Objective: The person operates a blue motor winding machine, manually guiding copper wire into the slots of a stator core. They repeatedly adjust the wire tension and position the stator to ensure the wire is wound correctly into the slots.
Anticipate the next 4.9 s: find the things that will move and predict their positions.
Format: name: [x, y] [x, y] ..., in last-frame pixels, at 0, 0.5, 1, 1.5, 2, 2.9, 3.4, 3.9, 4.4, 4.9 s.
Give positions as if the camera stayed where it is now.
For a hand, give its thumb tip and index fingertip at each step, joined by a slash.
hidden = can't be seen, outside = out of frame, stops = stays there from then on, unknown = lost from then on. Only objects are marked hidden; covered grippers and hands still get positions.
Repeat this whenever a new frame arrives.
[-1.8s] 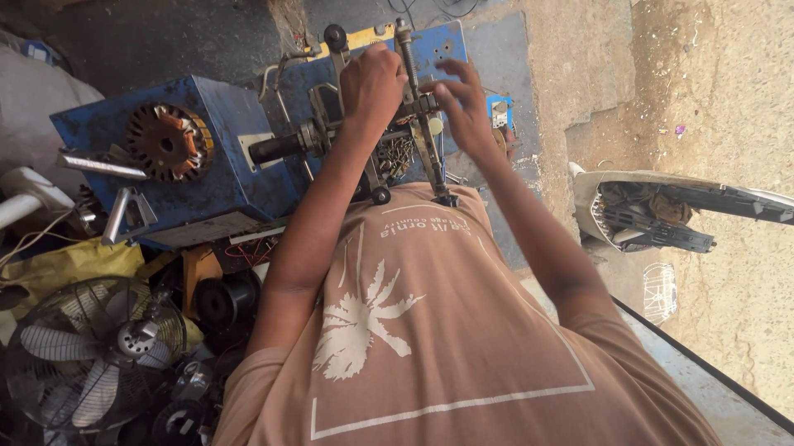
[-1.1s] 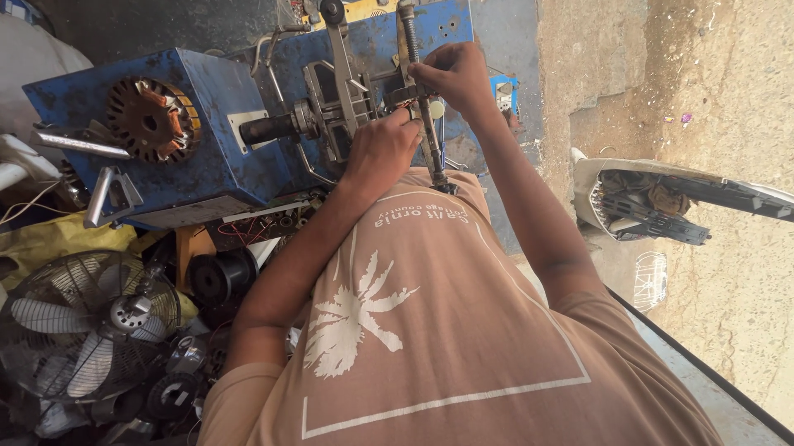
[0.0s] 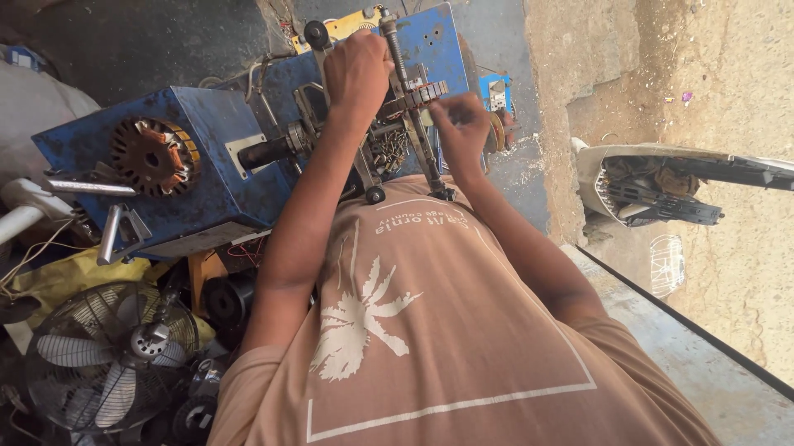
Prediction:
thin copper wire: [412, 94] [406, 97] [415, 102] [413, 90] [416, 115] [403, 117] [417, 106] [406, 80] [411, 125] [417, 104]
left hand: [390, 60]/[381, 59] [415, 137]/[411, 131] [407, 74]/[401, 76] [407, 96]/[396, 96] [411, 124]/[407, 125] [410, 154]/[406, 146] [427, 71]/[410, 67] [390, 47]/[377, 55] [417, 167]/[411, 165] [396, 53]/[391, 54]
right hand: [429, 105]/[432, 105] [418, 65]/[413, 79] [420, 118]/[421, 116] [417, 72]/[414, 89] [421, 135]/[424, 126] [422, 110]/[420, 100] [420, 124]/[420, 128] [422, 92]/[418, 93] [428, 115]/[428, 103] [432, 119]/[435, 115]

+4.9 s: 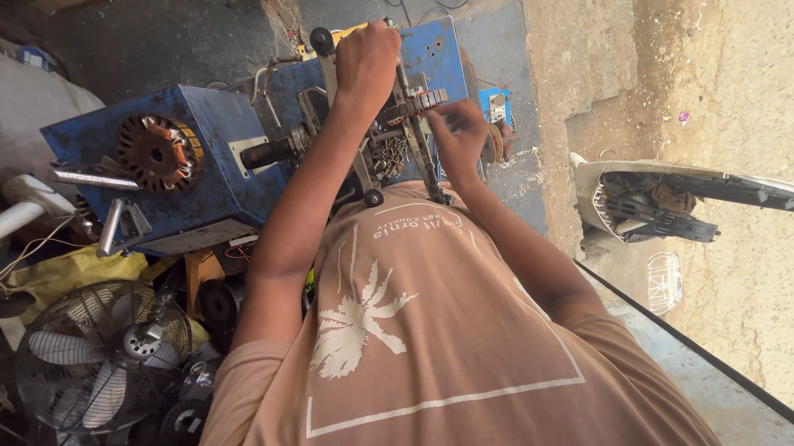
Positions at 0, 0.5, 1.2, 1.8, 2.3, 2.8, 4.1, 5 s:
thin copper wire: [413, 99] [408, 103] [405, 125] [406, 87] [407, 116] [409, 101] [409, 101] [399, 116]
left hand: [392, 48]/[387, 48] [416, 138]/[409, 139] [402, 150]/[398, 152] [396, 64]/[384, 64] [417, 161]/[410, 155] [393, 50]/[386, 53] [395, 53]/[389, 58] [407, 148]/[400, 146]
right hand: [427, 114]/[431, 110] [412, 77]/[412, 78] [420, 137]/[414, 124] [423, 88]/[415, 91] [423, 108]/[421, 93] [424, 113]/[425, 114] [425, 114]/[424, 115] [419, 108]/[413, 100]

